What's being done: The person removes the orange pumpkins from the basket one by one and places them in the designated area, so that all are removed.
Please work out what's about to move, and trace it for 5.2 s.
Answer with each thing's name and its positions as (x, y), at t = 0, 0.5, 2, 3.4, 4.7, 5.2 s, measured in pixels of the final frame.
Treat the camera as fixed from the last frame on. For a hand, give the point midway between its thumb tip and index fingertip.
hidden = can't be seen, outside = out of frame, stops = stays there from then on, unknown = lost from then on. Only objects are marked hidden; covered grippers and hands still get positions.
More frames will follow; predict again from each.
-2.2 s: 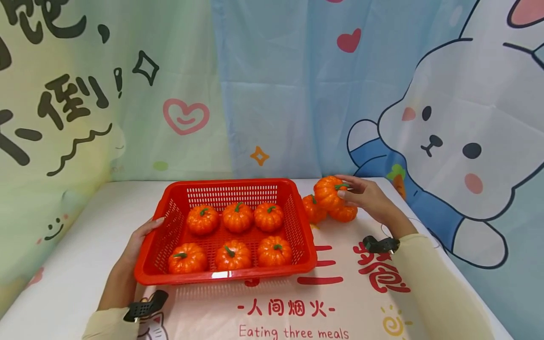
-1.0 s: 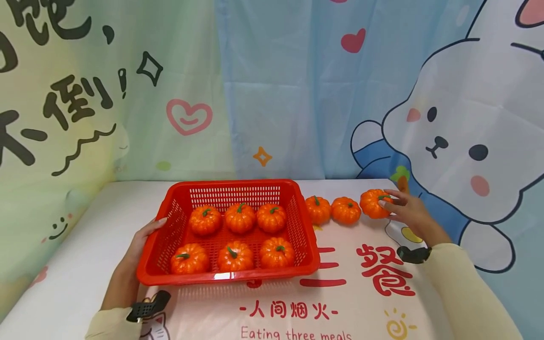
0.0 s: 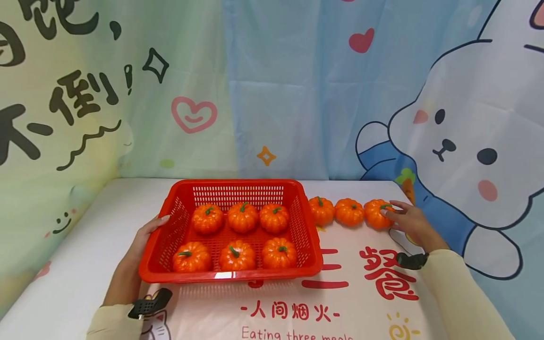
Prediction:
right hand: (390, 205) (390, 204) (393, 199) (365, 174) (293, 166) (258, 171)

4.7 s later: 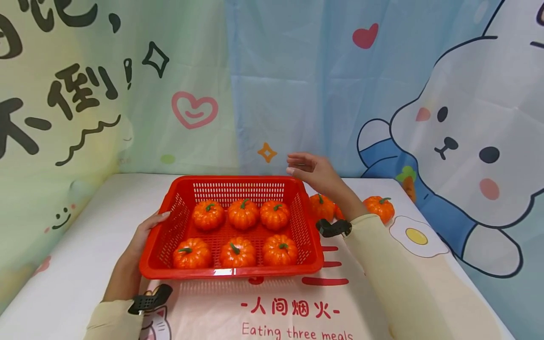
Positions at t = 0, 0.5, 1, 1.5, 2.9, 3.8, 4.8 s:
small orange pumpkin: (208, 215) (208, 215) (208, 215) (208, 215) (201, 221) (197, 222) (212, 204)
right hand: (295, 164) (259, 168) (231, 182) (216, 194) (211, 209) (208, 214) (226, 196)

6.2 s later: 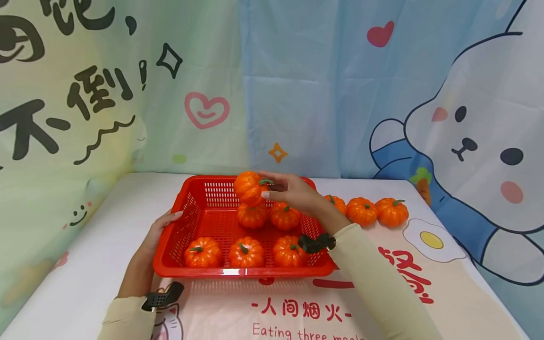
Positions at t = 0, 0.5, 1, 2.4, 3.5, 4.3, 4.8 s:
small orange pumpkin: (251, 188) (265, 187) (277, 187) (323, 199) (345, 227) (347, 236) (345, 238)
right hand: (267, 183) (282, 183) (293, 183) (339, 195) (361, 221) (359, 229) (355, 231)

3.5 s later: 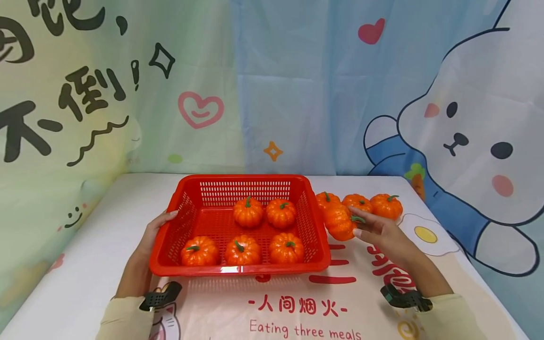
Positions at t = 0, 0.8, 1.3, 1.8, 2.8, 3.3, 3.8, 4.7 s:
small orange pumpkin: (340, 223) (342, 232) (340, 234) (340, 234) stops
right hand: (355, 217) (354, 226) (350, 227) (350, 227) (348, 228) (348, 228) (349, 227) (350, 213)

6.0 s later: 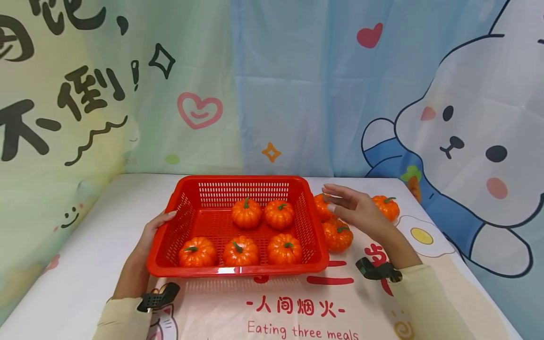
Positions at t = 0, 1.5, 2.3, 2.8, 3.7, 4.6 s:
right hand: (331, 196) (299, 182) (275, 186) (266, 188) (260, 194) (247, 203)

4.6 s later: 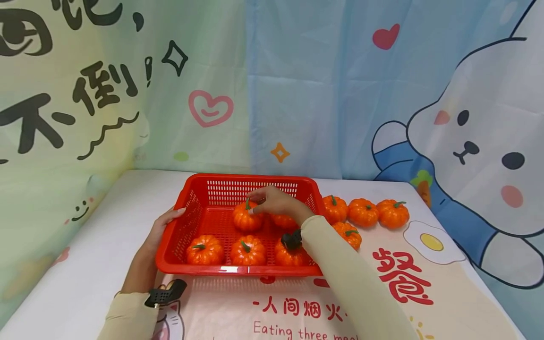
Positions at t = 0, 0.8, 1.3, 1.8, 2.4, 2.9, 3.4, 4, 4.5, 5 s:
small orange pumpkin: (248, 217) (244, 223) (244, 222) (244, 219) (241, 209) (236, 207) (226, 213) (223, 219) (240, 219) (264, 208)
right hand: (255, 203) (251, 213) (250, 213) (250, 210) (247, 200) (243, 197) (236, 203) (233, 208) (250, 207) (274, 197)

